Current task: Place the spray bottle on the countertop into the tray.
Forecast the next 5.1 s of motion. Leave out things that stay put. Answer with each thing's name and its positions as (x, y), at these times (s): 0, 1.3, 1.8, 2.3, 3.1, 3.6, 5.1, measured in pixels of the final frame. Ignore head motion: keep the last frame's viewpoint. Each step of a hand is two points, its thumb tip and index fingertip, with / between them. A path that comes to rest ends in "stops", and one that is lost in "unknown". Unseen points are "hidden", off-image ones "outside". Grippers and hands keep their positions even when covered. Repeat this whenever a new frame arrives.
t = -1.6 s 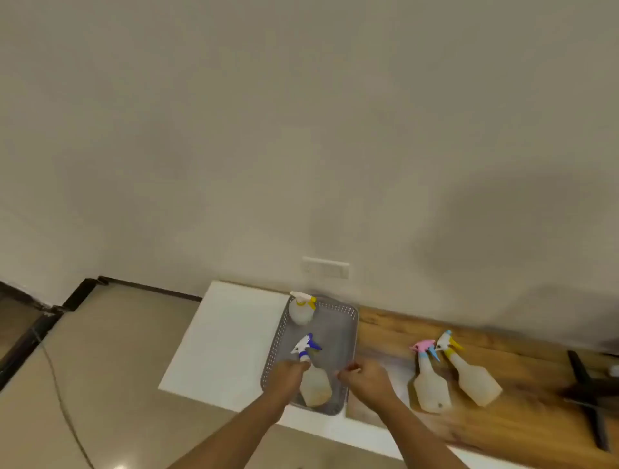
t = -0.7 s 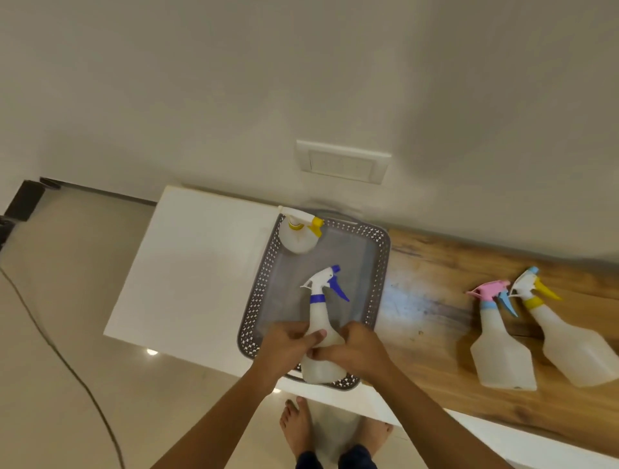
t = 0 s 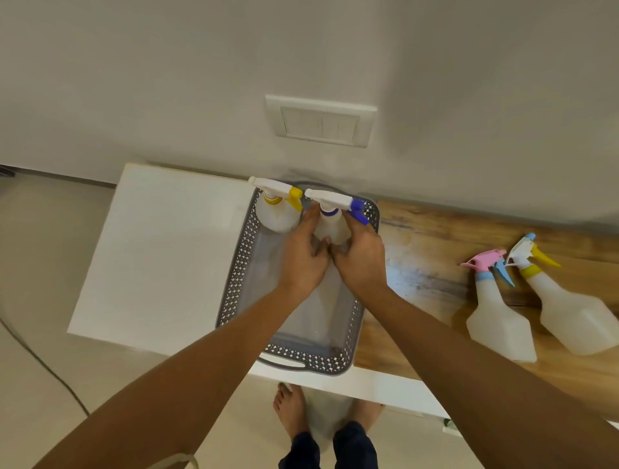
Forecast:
spray bottle with pink head: (497, 314) (491, 317) (381, 280) (280, 253) (275, 255) stops
spray bottle with yellow trigger and light blue nozzle: (568, 309) (568, 309) (568, 309) (568, 309) (568, 309) (568, 307) (329, 272)
left hand: (327, 244)/(323, 204) (504, 313)/(489, 310) (358, 332)/(364, 259) (271, 285)/(271, 238) (306, 320)/(302, 301) (515, 329)/(510, 333) (338, 275)/(328, 260)
right hand: (333, 244)/(339, 210) (499, 303)/(504, 312) (356, 297)/(385, 260) (266, 262)/(281, 240) (371, 290)/(372, 282) (556, 293)/(598, 287) (327, 282)/(337, 268)

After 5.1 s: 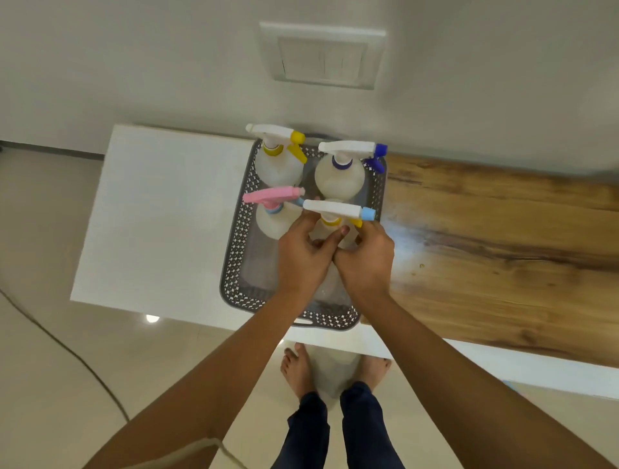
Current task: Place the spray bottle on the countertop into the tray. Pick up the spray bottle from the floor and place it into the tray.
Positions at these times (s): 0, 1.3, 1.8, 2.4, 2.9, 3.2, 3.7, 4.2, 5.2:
spray bottle with white and green head: (465, 383) (465, 383) (465, 383) (463, 398) (402, 372) (281, 286) (270, 264) (260, 264) (260, 264)
left hand: (343, 229)/(332, 214) (454, 421)/(462, 417) (436, 403)/(442, 368) (457, 410)/(469, 388) (404, 406)/(425, 372) (265, 309)/(269, 276) (255, 275)/(261, 246) (300, 378)/(279, 359) (466, 383)/(472, 348)
right hand: (332, 237)/(341, 223) (522, 467)/(523, 455) (457, 411)/(467, 384) (468, 400)/(468, 389) (366, 413)/(409, 390) (250, 314)/(271, 284) (251, 270)/(264, 256) (327, 336)/(345, 320) (469, 398)/(484, 374)

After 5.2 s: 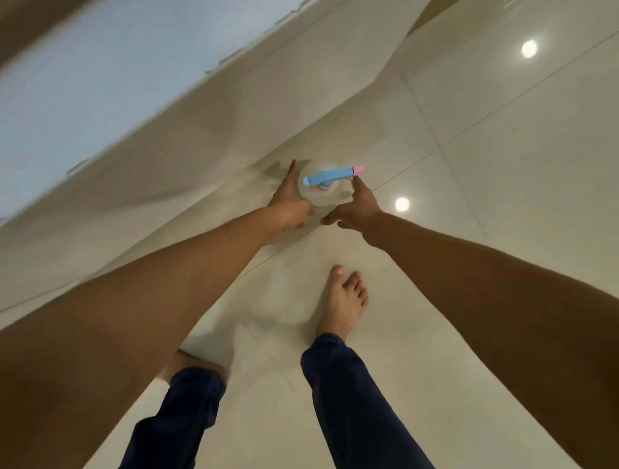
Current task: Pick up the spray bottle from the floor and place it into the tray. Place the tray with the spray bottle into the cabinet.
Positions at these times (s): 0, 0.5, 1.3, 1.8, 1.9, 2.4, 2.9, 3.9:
spray bottle with light blue head and pink nozzle: (322, 183) (309, 188) hidden hidden hidden outside outside outside
left hand: (312, 212)/(297, 160) (307, 194)/(300, 174) unknown
right hand: (328, 227)/(336, 179) (302, 211)/(316, 174) unknown

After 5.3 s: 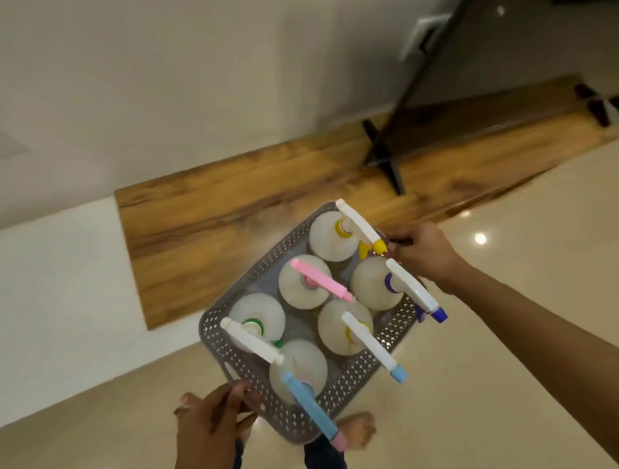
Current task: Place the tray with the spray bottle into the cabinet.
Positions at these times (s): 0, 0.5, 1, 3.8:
gray perforated plastic tray: (314, 319) (471, 318) (505, 283) (449, 207)
spray bottle with dark blue trigger: (384, 283) (534, 311) (551, 287) hidden
spray bottle with pink head: (307, 281) (472, 283) (499, 261) hidden
spray bottle with yellow trigger and light blue nozzle: (349, 330) (485, 336) (509, 305) hidden
spray bottle with white and green head: (255, 325) (414, 300) (450, 272) hidden
spray bottle with light blue head and pink nozzle: (300, 375) (433, 356) (466, 314) hidden
spray bottle with yellow trigger and yellow nozzle: (338, 234) (509, 257) (532, 243) hidden
left hand: (240, 389)/(252, 388) (386, 342)/(400, 347) (434, 296)/(441, 302) (453, 240)/(424, 238)
right hand: (387, 248)/(376, 250) (544, 282)/(532, 276) (560, 270)/(551, 264) (485, 215)/(474, 210)

